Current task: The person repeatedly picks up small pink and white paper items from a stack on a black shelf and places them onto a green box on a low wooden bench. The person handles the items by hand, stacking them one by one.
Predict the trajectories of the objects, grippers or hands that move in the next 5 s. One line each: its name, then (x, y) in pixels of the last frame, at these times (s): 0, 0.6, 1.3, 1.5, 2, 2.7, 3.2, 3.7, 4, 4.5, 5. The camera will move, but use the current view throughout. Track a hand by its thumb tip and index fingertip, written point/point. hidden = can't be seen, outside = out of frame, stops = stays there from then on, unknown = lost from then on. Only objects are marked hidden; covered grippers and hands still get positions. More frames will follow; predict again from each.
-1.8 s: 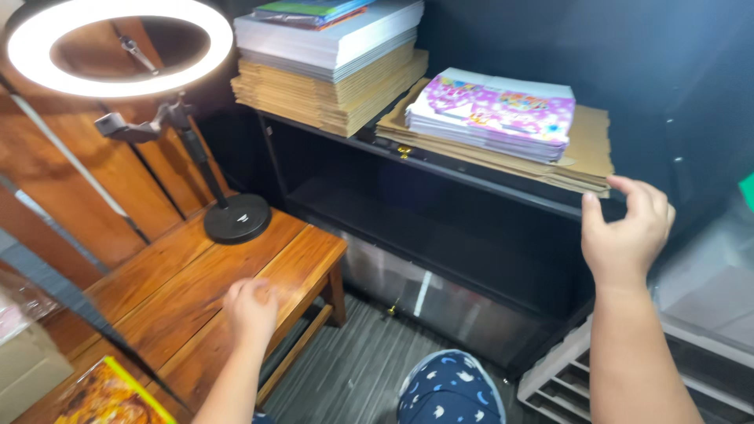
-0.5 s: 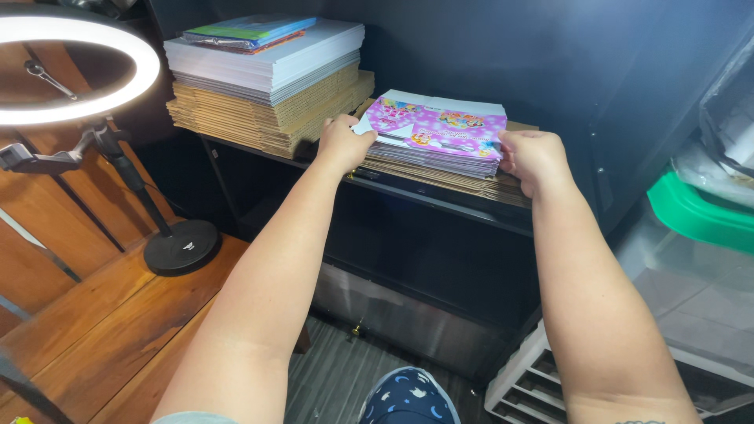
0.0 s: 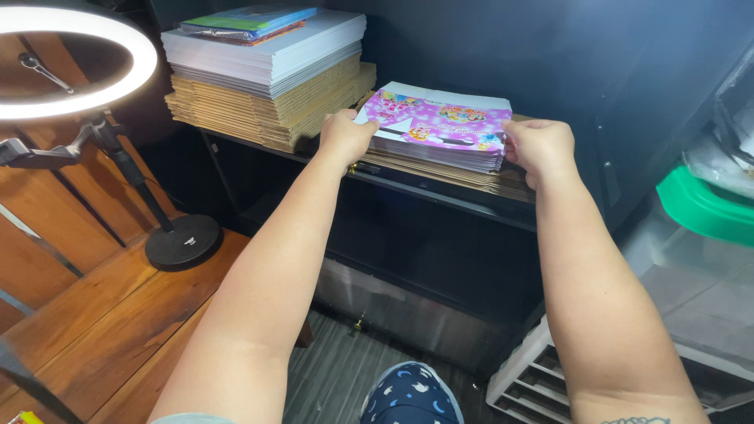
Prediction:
pink and white flat princess gift box: (436, 118) (440, 118) (412, 149) (406, 152) (354, 172) (226, 282) outside outside outside outside outside
left hand: (382, 128)/(358, 118) (371, 113)/(351, 117) (418, 189)/(415, 189) (399, 192)/(397, 195) (316, 207)/(327, 196) (135, 304)/(154, 305) outside outside outside outside outside
right hand: (500, 125)/(506, 132) (505, 138)/(524, 124) (407, 233)/(409, 186) (402, 230)/(406, 188) (490, 156)/(488, 146) (323, 246)/(317, 225) (149, 343)/(148, 313) outside outside outside outside

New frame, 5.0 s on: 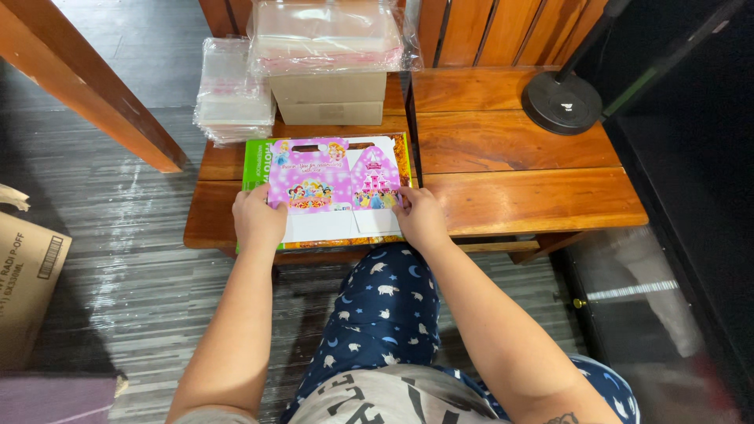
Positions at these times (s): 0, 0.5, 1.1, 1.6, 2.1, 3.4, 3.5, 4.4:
pink and white flat princess gift box: (335, 188) (336, 187) (336, 186) (373, 175) stops
left hand: (284, 211)/(270, 191) (282, 208)/(286, 195) (282, 209)/(286, 196) (282, 187)/(276, 176) (514, 163)/(516, 157) outside outside outside
right hand: (392, 210)/(398, 190) (392, 210)/(395, 190) (391, 211)/(395, 192) (429, 188)/(431, 182) (661, 261)/(670, 246) outside outside outside

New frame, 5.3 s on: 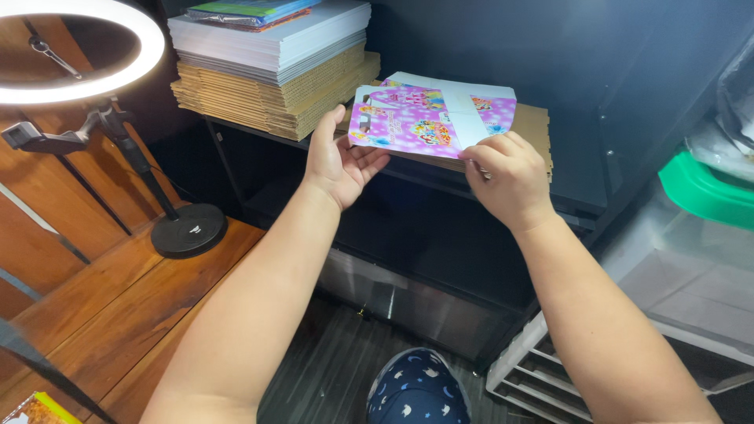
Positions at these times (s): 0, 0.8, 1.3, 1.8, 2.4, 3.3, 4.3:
pink and white flat princess gift box: (418, 120) (381, 133) (360, 144) (368, 134) (223, 207) outside outside
left hand: (343, 112)/(367, 137) (364, 162)/(354, 150) (317, 166)/(311, 160) (317, 171)/(321, 155) (142, 265)/(159, 243) outside outside
right hand: (471, 162)/(466, 163) (447, 134)/(449, 123) (425, 121)/(439, 114) (436, 111)/(442, 108) (331, 181)/(326, 161) outside/(66, 406) outside

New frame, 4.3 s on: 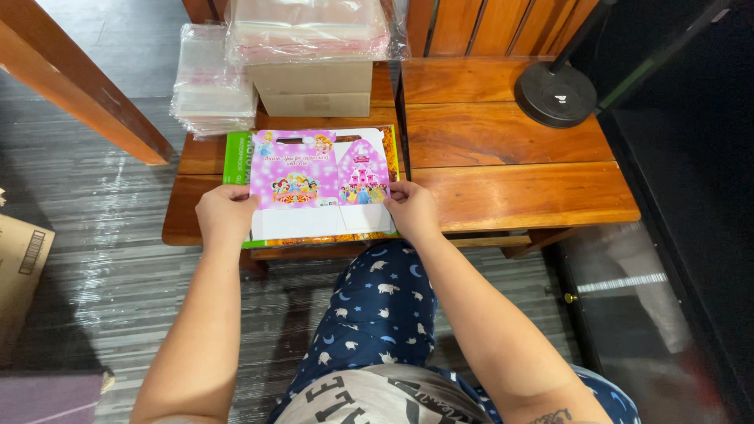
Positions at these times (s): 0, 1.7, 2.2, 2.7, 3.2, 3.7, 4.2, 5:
pink and white flat princess gift box: (320, 184) (382, 179) (382, 179) (382, 179) (382, 179) (382, 179) hidden hidden
left hand: (259, 203)/(252, 195) (319, 182)/(320, 175) (383, 188)/(384, 183) (420, 189)/(422, 182) (441, 190)/(445, 183) (493, 199)/(498, 191) (668, 262)/(682, 255) outside

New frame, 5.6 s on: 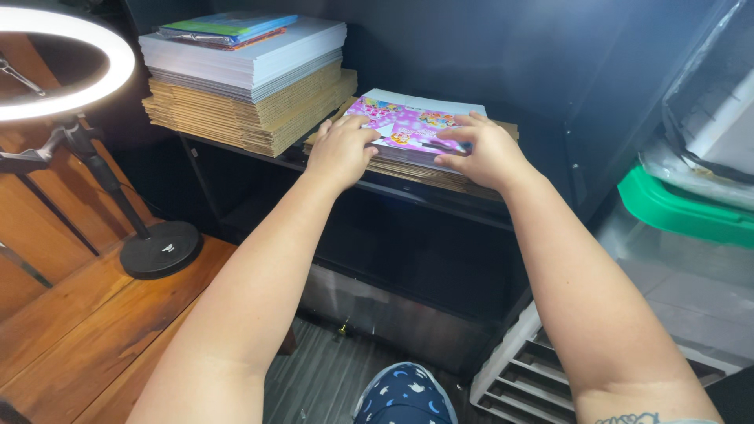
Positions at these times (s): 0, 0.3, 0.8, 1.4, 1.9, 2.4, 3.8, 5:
pink and white flat princess gift box: (415, 121) (413, 123) (414, 120) (411, 125) (392, 123) (381, 135) (343, 147) (36, 354)
left hand: (383, 152)/(387, 140) (384, 147)/(388, 146) (382, 138)/(387, 138) (353, 128)/(362, 123) (341, 162)/(322, 146) (376, 155)/(390, 160) (288, 180)/(292, 167) outside
right hand: (438, 167)/(438, 143) (441, 163)/(440, 156) (442, 153)/(437, 145) (475, 159)/(466, 137) (457, 151)/(444, 147) (385, 170)/(382, 154) (413, 137)/(414, 127) (163, 310)/(167, 294)

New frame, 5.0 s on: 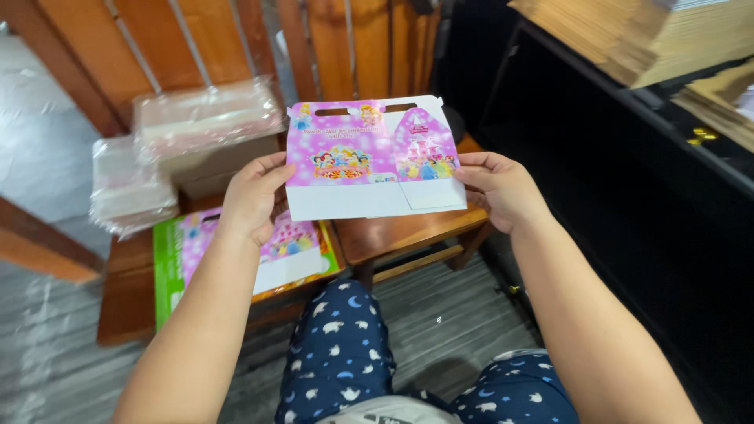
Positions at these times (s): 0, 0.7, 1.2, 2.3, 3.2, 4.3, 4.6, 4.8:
pink and white flat princess gift box: (375, 158) (236, 237) (240, 249) (244, 249) (247, 246) (431, 220) (431, 220) hidden
left hand: (302, 171)/(292, 161) (180, 268)/(171, 260) (194, 279)/(186, 269) (193, 292)/(186, 278) (206, 289)/(197, 281) (551, 207)/(555, 200) (720, 166)/(722, 162) outside
right hand: (453, 178)/(457, 167) (313, 233)/(315, 219) (312, 252)/(313, 236) (318, 255)/(314, 248) (318, 264)/(317, 251) (656, 239)/(662, 229) outside outside

